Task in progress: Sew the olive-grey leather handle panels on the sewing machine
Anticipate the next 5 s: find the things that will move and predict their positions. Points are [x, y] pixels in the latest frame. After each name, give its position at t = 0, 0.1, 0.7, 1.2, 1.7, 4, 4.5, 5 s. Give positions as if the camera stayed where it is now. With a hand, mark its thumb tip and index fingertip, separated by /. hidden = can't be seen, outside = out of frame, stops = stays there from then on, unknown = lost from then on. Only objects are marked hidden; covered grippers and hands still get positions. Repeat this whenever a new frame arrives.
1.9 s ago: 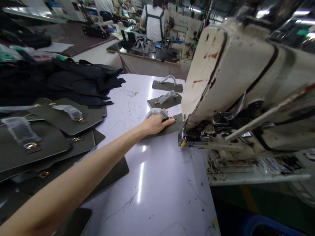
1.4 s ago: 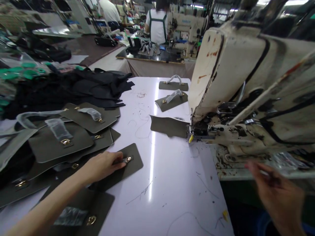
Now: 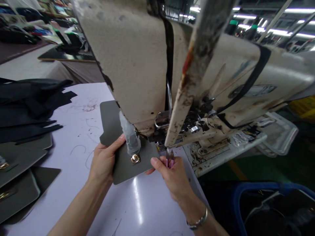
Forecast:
olive-grey leather panel with wrapped handle: [127, 144] [126, 140] [125, 133] [125, 127] [120, 124] [95, 181] [128, 159] [121, 171]
pink thread snips: [170, 159] [169, 156] [168, 153] [166, 155] hidden [171, 156] [176, 154] [134, 161]
left hand: [128, 135]/[125, 133] [127, 132]/[123, 130] [132, 125]/[131, 123] [132, 127]/[131, 124] [129, 120]/[126, 119] unknown
right hand: [152, 159]/[154, 174] [153, 155]/[155, 169] [152, 146]/[148, 162] [152, 149]/[152, 163] unknown

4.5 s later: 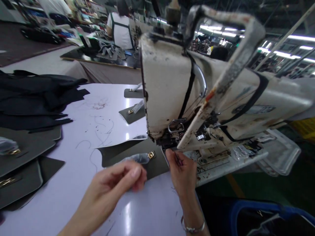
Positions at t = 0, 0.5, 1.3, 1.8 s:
olive-grey leather panel with wrapped handle: hidden [137, 134] [123, 112] [135, 100]
olive-grey leather panel with wrapped handle: [132, 159] [126, 169] [126, 169] [134, 167]
pink thread snips: [178, 159] [139, 161] [138, 152] [167, 160]
left hand: [141, 170]/[145, 181] [130, 137]/[135, 135] [114, 114]/[119, 112] [165, 194]/[161, 205]
right hand: [169, 152]/[172, 169] [145, 146]/[127, 153] [142, 143]/[131, 147] [164, 159]/[163, 159]

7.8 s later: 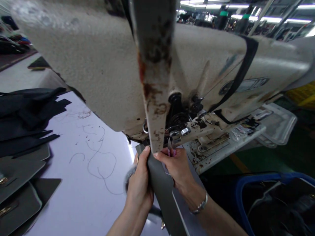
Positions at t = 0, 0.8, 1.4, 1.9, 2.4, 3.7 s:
olive-grey leather panel with wrapped handle: [161, 190] [165, 182] [162, 187] [160, 183] [161, 184] [153, 169]
pink thread snips: [171, 149] [173, 152] [172, 157] [178, 158] [181, 157] [172, 149]
left hand: [150, 149]/[152, 150] [151, 178]/[150, 168] [155, 169]/[155, 164] [155, 168]/[150, 164] [152, 156]/[154, 159] [152, 146]/[151, 145]
right hand: [154, 153]/[157, 158] [155, 158]/[158, 163] [156, 160]/[158, 162] [163, 164]/[164, 165] [163, 165]/[165, 169] [158, 144]/[160, 155]

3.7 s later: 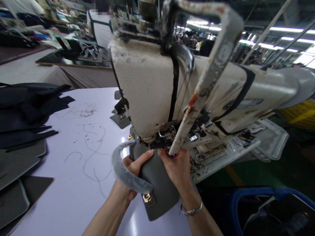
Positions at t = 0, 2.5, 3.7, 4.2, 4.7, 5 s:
olive-grey leather panel with wrapped handle: [154, 174] [143, 166] [144, 162] [142, 160] [144, 163] [143, 160]
pink thread snips: [173, 154] [166, 160] [168, 157] [163, 168] [176, 150] [176, 150]
right hand: [160, 149]/[161, 159] [153, 158]/[153, 167] [154, 154]/[156, 162] [155, 161]/[158, 174] [166, 154]/[174, 158] [163, 154]/[169, 160]

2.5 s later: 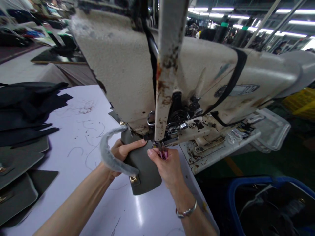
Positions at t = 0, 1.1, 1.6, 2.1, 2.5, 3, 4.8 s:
olive-grey leather panel with wrapped handle: [140, 159] [141, 155] [139, 153] [141, 155] [140, 153] [140, 151] [132, 137]
pink thread snips: [163, 153] [165, 149] [159, 160] [172, 142] [173, 142] [172, 143] [166, 151]
right hand: [150, 151]/[150, 159] [150, 147]/[153, 154] [152, 153]/[155, 165] [162, 147]/[171, 150] [159, 146]/[166, 152] [159, 146]/[167, 152] [151, 147]/[151, 157]

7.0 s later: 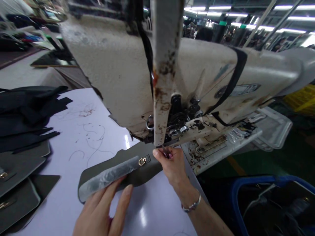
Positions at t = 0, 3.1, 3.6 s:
olive-grey leather panel with wrapped handle: [121, 172] [108, 164] [104, 166]
pink thread snips: [166, 153] [160, 155] [158, 156]
right hand: [155, 152]/[155, 160] [149, 146]/[142, 154] [151, 144]/[142, 152]

